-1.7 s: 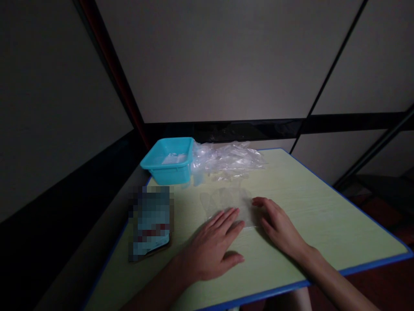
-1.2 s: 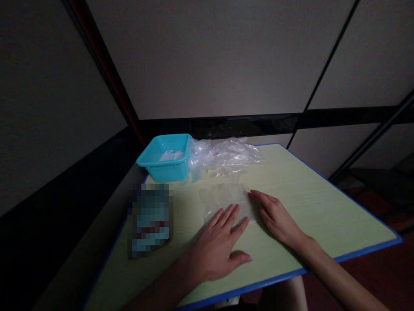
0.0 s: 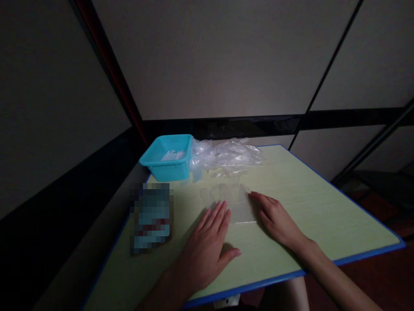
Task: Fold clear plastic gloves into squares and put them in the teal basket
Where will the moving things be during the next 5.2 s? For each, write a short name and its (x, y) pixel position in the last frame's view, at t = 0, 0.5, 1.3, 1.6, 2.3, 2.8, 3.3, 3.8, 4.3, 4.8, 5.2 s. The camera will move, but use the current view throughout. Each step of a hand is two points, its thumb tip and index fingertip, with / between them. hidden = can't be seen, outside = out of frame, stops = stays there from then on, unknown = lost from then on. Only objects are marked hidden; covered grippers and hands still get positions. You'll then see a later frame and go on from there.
left hand: (240, 252)/(234, 213) (230, 251)/(224, 218) (228, 248)/(222, 221) (228, 248)/(222, 221) (226, 248)/(223, 220) (215, 238)/(216, 215) (228, 258)/(230, 222) (236, 253)/(235, 220) (235, 256)/(236, 222) (224, 239)/(222, 215) (222, 239)/(222, 216)
right hand: (261, 210)/(249, 196) (258, 209)/(248, 196) (258, 210)/(249, 196) (258, 210)/(249, 197) (258, 209)/(250, 195) (259, 209)/(251, 195) (243, 260)/(239, 216) (240, 266)/(233, 218) (248, 259)/(240, 218) (256, 227)/(245, 229) (257, 219)/(248, 217)

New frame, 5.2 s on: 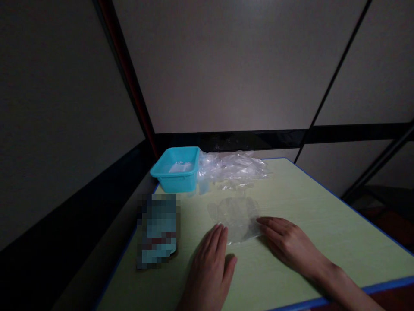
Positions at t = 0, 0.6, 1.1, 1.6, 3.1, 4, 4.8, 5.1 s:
clear plastic glove: (236, 219) (242, 233) (244, 260) (234, 241) (236, 246) (236, 241) (233, 230) (231, 232)
left hand: (230, 256)/(229, 231) (222, 248)/(228, 250) (218, 219)/(216, 229) (229, 203)/(230, 196) (208, 246)/(210, 225) (221, 254)/(225, 223) (269, 309)/(277, 253) unknown
right hand: (266, 236)/(257, 234) (267, 229)/(265, 238) (259, 219)/(264, 228) (255, 235)/(263, 242) (267, 259)/(239, 205) (253, 236)/(238, 201) (246, 225)/(238, 196) (241, 210)/(238, 191)

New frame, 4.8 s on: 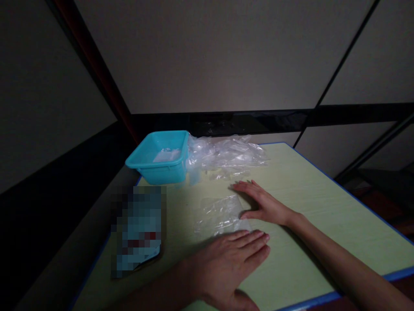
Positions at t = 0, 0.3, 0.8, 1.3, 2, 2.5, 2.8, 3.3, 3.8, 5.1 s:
clear plastic glove: (226, 226) (225, 225) (224, 225) (234, 238) (233, 236) (233, 234) (228, 242) (224, 237) stops
right hand: (241, 219)/(232, 188) (235, 202)/(233, 181) (237, 188)/(233, 179) (236, 219)/(225, 198) unknown

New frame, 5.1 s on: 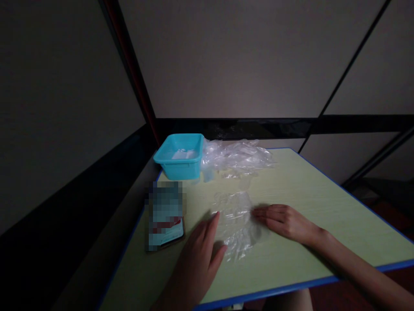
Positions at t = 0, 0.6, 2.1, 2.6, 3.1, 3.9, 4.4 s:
clear plastic glove: (235, 225) (236, 224) (237, 229) (237, 228) (233, 216) (231, 207) (231, 207)
left hand: (219, 243)/(221, 215) (211, 234)/(214, 214) (210, 226)/(213, 208) (210, 227)/(212, 209) (206, 223)/(207, 208) (208, 219)/(211, 200) (208, 219)/(211, 201)
right hand: (265, 224)/(254, 220) (266, 223)/(256, 222) (277, 246)/(263, 240) (265, 225)/(255, 222) (257, 209)/(251, 209) (252, 201)/(247, 189) (248, 213)/(239, 192)

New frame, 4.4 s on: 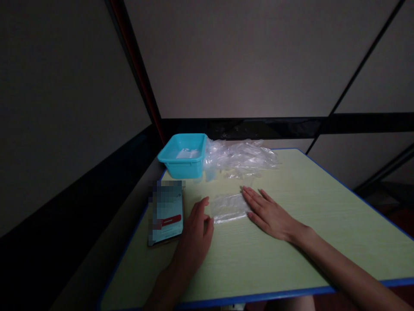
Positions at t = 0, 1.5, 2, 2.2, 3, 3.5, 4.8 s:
left hand: (207, 219)/(211, 200) (251, 215)/(230, 195) (239, 219)/(222, 196) (237, 225)/(224, 195) (220, 209)/(221, 188) (246, 250)/(255, 219) unknown
right hand: (249, 214)/(241, 193) (248, 216)/(240, 194) (249, 211)/(242, 193) (257, 198)/(249, 187) (259, 211)/(252, 212) (273, 233)/(258, 232) (268, 233)/(253, 228)

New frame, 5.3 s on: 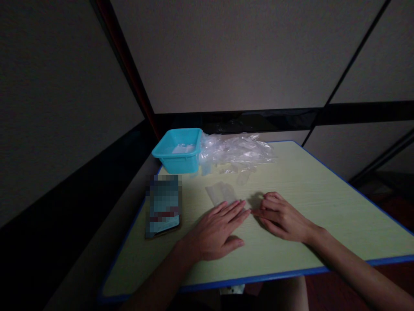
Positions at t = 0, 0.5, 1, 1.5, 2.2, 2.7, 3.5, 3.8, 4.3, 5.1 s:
left hand: (243, 246)/(251, 214) (243, 242)/(248, 210) (243, 245)/(247, 210) (243, 244)/(246, 210) (231, 207)/(224, 186) (236, 221)/(230, 195) (225, 239)/(229, 216) (225, 239)/(229, 221) stops
right hand: (262, 220)/(249, 215) (259, 223)/(246, 214) (260, 223)/(249, 216) (258, 225)/(244, 215) (259, 224)/(245, 216) (259, 224)/(244, 216) (256, 217)/(252, 215) (253, 217)/(253, 222) (250, 216)/(252, 222) (250, 216)/(243, 214)

